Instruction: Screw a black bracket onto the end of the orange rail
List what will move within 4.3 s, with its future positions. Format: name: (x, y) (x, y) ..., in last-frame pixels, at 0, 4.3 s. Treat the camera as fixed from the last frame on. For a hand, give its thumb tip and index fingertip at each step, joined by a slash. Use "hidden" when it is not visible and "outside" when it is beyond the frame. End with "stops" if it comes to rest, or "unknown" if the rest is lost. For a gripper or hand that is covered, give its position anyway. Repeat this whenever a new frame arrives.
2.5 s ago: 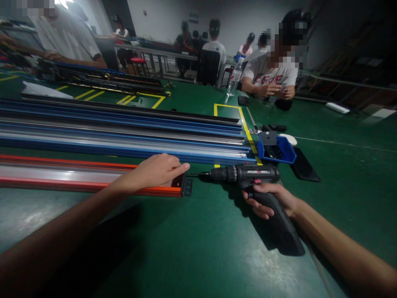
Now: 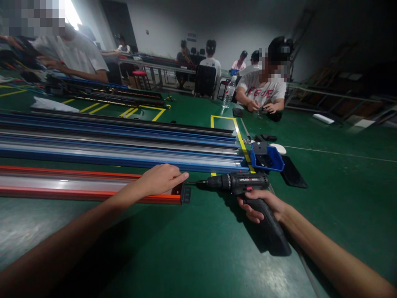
black cordless drill: (251, 193) (301, 246)
orange rail with black end bracket: (93, 185) (31, 184)
left hand: (189, 176)/(176, 185) (47, 197)/(54, 192)
right hand: (246, 195)/(242, 204) (322, 257)/(297, 230)

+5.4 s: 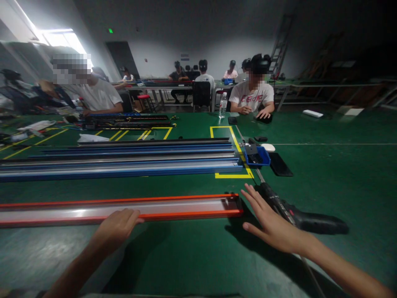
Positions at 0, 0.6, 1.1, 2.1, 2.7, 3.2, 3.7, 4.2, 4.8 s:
orange rail with black end bracket: (121, 210) (123, 219) (128, 229) (135, 231) (141, 229) (140, 230) (142, 229) (153, 229) (153, 229)
left hand: (140, 219)/(139, 219) (150, 227)/(148, 227) (149, 236)/(154, 231) (109, 237)/(111, 228) (109, 241)/(118, 229) (110, 239)/(113, 229) (105, 237)/(114, 223) (171, 171)/(169, 168) (173, 170)/(171, 171)
right hand: (246, 225)/(242, 191) (234, 229)/(227, 196) (244, 231)/(235, 202) (249, 232)/(245, 208) (248, 232)/(244, 210) (248, 232)/(244, 208) (247, 239)/(240, 207) (220, 164)/(222, 163) (222, 168)/(221, 162)

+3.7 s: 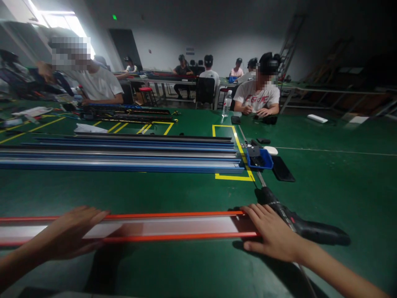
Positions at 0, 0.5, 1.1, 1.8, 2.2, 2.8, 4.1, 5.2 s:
orange rail with black end bracket: (136, 228) (156, 231) stops
blue rail with silver channel: (124, 165) (122, 164) (127, 164) (129, 168) (130, 171) (136, 174) (144, 186) (146, 198)
left hand: (97, 233)/(109, 219) (170, 169)/(168, 165) (172, 167)/(170, 169) (170, 171)/(168, 173) (169, 174)/(167, 177) (168, 177)/(166, 179) (168, 190)/(159, 195) (165, 201)/(156, 204)
right hand: (246, 245)/(240, 212) (222, 164)/(223, 164) (223, 168)/(223, 163) (224, 175)/(225, 165) (225, 180)/(223, 168) (226, 181)/(223, 169) (233, 182)/(224, 181) (238, 189)/(227, 189)

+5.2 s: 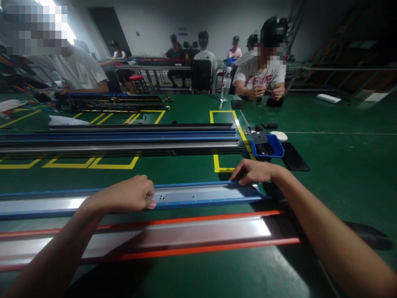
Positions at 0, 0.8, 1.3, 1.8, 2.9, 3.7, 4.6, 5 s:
blue rail with silver channel: (131, 199) (123, 206) (121, 209) (121, 212) (130, 212) stops
black rail with silver channel: (124, 147) (124, 147) (124, 147) (124, 147) (108, 149) (113, 152) (119, 156) (120, 160)
left hand: (153, 204)/(140, 208) (149, 211)/(137, 214) (150, 216)/(139, 214) (154, 214)/(140, 217) (161, 151)/(158, 154) (159, 153)/(157, 155) (158, 157)/(155, 160) (158, 161)/(153, 165)
right hand: (244, 184)/(230, 184) (247, 191)/(231, 191) (248, 194)/(234, 193) (246, 195)/(233, 193) (229, 148)/(225, 144) (230, 146)/(225, 143) (235, 150)/(228, 147) (235, 151)/(229, 149)

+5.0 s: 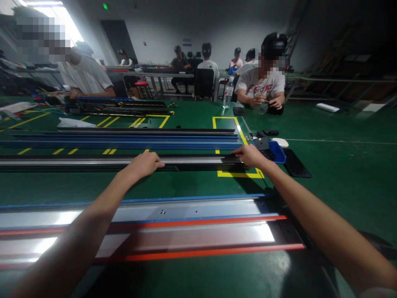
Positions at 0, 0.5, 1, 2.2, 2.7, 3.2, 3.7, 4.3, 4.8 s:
black rail with silver channel: (127, 162) (127, 166) (129, 169) (133, 177) (134, 178) (133, 181) (135, 183) (135, 187) (135, 191)
left hand: (163, 164)/(157, 168) (163, 167)/(156, 172) (162, 171)/(155, 176) (160, 180)/(150, 185) (160, 183)/(149, 186) (158, 185)/(149, 188) (158, 189)/(148, 191) (155, 195)/(143, 196) (150, 195)/(144, 197)
right hand: (237, 156)/(231, 154) (239, 157)/(231, 156) (240, 160)/(233, 159) (242, 165)/(235, 164) (243, 167)/(236, 166) (243, 168)/(236, 167) (244, 173)/(237, 170) (248, 179)/(240, 177) (249, 181)/(240, 179)

